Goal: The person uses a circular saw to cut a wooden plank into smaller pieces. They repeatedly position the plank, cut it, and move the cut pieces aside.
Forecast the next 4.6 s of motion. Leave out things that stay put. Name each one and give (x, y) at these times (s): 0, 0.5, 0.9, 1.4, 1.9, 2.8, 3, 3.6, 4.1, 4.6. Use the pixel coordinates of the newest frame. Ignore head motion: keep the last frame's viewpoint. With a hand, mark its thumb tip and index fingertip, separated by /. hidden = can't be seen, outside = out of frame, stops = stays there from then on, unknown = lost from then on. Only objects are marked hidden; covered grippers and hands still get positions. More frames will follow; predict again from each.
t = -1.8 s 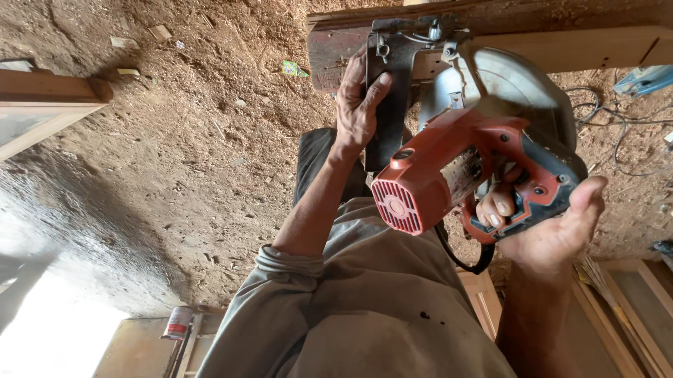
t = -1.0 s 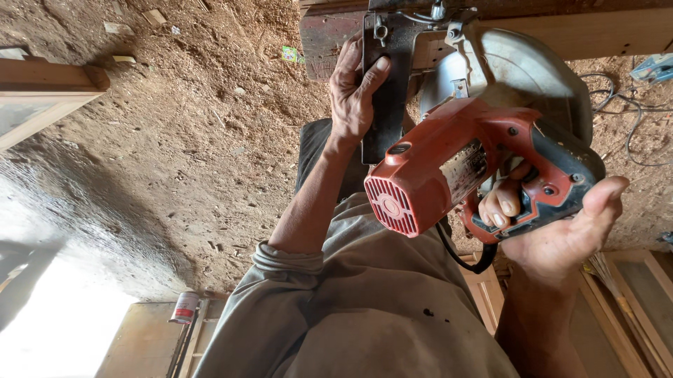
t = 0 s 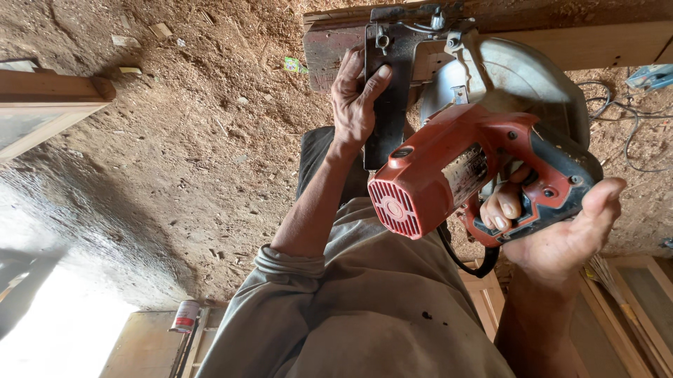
red circular saw: (478, 136) (478, 134) (478, 134) (478, 133) (479, 130) (480, 125) (482, 124) (484, 119) (487, 117) (489, 111)
left hand: (388, 74)/(387, 66) (385, 84)/(380, 54) (385, 82)/(385, 58) (385, 81)/(387, 60) (385, 78)/(386, 62) (386, 78)/(384, 64) (390, 81)/(388, 61) (388, 71)/(388, 73) (389, 65)/(381, 81) (390, 61)/(386, 74)
right hand: (621, 190)/(515, 183) (618, 187)/(516, 175) (617, 187)/(521, 154) (620, 185)/(521, 154) (624, 182)/(518, 168) (631, 175)/(521, 150) (634, 174)/(525, 136) (642, 172)/(519, 148) (646, 166)/(537, 128) (655, 160)/(527, 140)

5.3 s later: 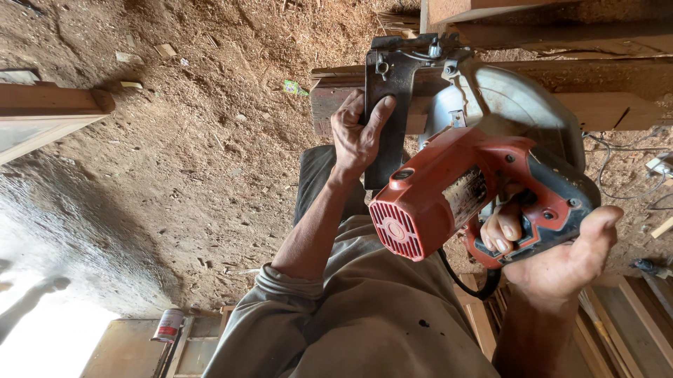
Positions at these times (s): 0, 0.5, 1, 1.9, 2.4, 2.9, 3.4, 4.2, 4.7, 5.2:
red circular saw: (478, 160) (477, 149) (463, 158) (429, 144) (507, 254) outside outside outside stops
short wooden plank: (594, 110) (594, 110) hidden hidden (493, 189) (565, 161) (589, 146) outside outside hidden
left hand: (390, 106)/(386, 121) (390, 104)/(387, 115) (383, 97)/(383, 98) (377, 93)/(371, 94) (370, 128)/(375, 109) (493, 133)/(519, 89) (472, 124)/(515, 90) outside outside outside
right hand: (618, 221)/(516, 172) (616, 209)/(510, 165) (605, 212)/(519, 206) (513, 187)/(499, 202) (557, 291)/(530, 296) outside outside outside unknown

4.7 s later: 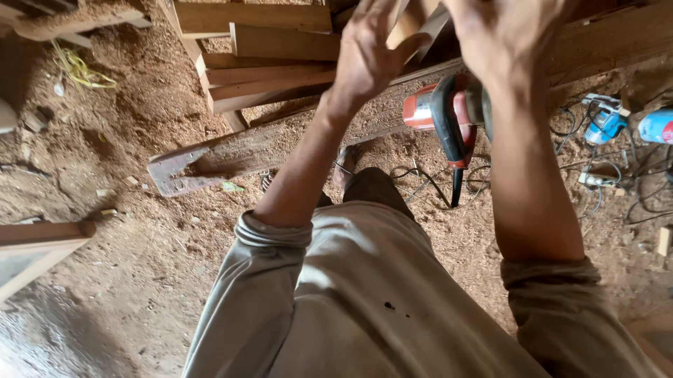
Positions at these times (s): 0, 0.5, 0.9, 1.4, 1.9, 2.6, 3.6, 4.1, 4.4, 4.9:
red circular saw: (454, 110) (454, 110) (454, 110) (467, 96) (477, 101) (494, 170) (228, 212) (213, 204) (215, 202) (208, 200)
short wooden plank: (286, 43) (286, 43) (286, 43) (297, 54) (299, 69) (265, 156) (278, 142) stops
left hand: (434, 35)/outside (260, 65)/(245, 32) (277, 73)/(273, 23) (277, 66)/(279, 31) (284, 89)/(282, 69) (236, 168)/(240, 157) (201, 191)/(207, 175) (196, 188)/(202, 177) (197, 188)/(203, 178) (183, 182)/(195, 181)

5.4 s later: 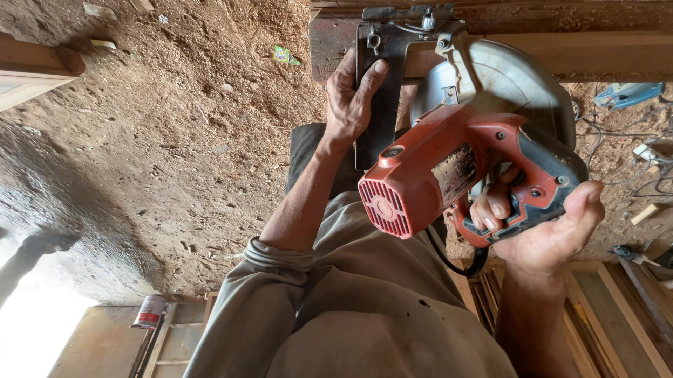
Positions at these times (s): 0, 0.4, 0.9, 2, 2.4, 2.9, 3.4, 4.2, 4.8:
red circular saw: (470, 132) (471, 130) (470, 129) (471, 125) (474, 124) (475, 121) (478, 116) (478, 112) (488, 100)
left hand: (382, 71)/(387, 71) (382, 68)/(387, 65) (380, 65)/(385, 68) (380, 74)/(384, 69) (379, 71)/(384, 70) (380, 66)/(381, 72) (380, 61)/(380, 71) (389, 66)/(388, 55) (392, 52)/(381, 70)
right hand: (596, 190)/(500, 186) (596, 190)/(503, 187) (595, 191)/(496, 178) (602, 183)/(494, 154) (607, 182)/(496, 161) (614, 178)/(502, 164) (622, 169)/(513, 173) (626, 161)/(512, 161) (647, 145)/(524, 159)

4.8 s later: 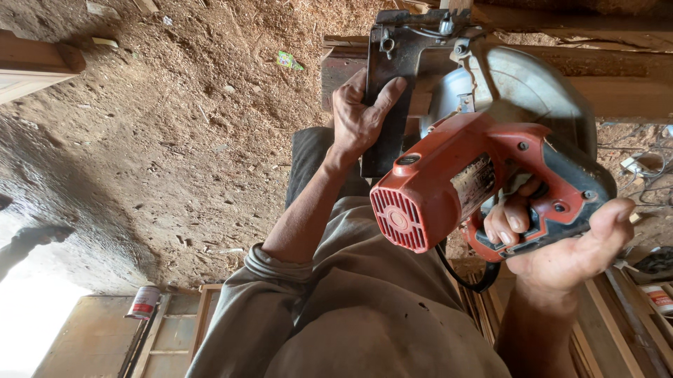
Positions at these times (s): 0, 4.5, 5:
red circular saw: (489, 145) (454, 203) (506, 221)
right hand: (627, 210)/(519, 203) (549, 206)/(533, 221) (654, 249)/(581, 231)

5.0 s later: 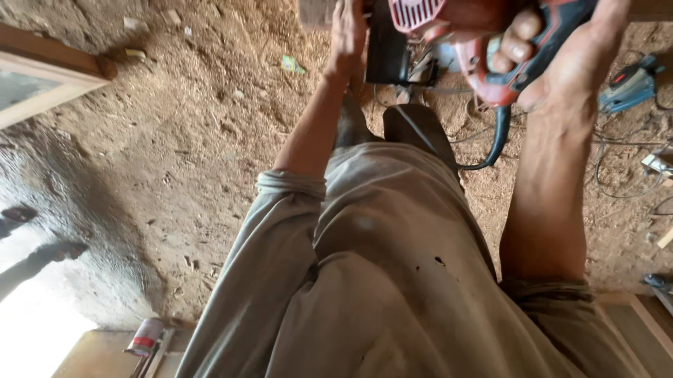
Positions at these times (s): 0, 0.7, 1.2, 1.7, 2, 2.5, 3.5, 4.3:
red circular saw: (473, 37) (610, 32) (655, 160) (666, 167) outside outside (594, 110) (446, 43)
left hand: (376, 11)/outside outside (526, 32)/outside unknown
right hand: outside/(552, 27) outside outside outside outside outside outside/(616, 187) (565, 47)/(483, 86)

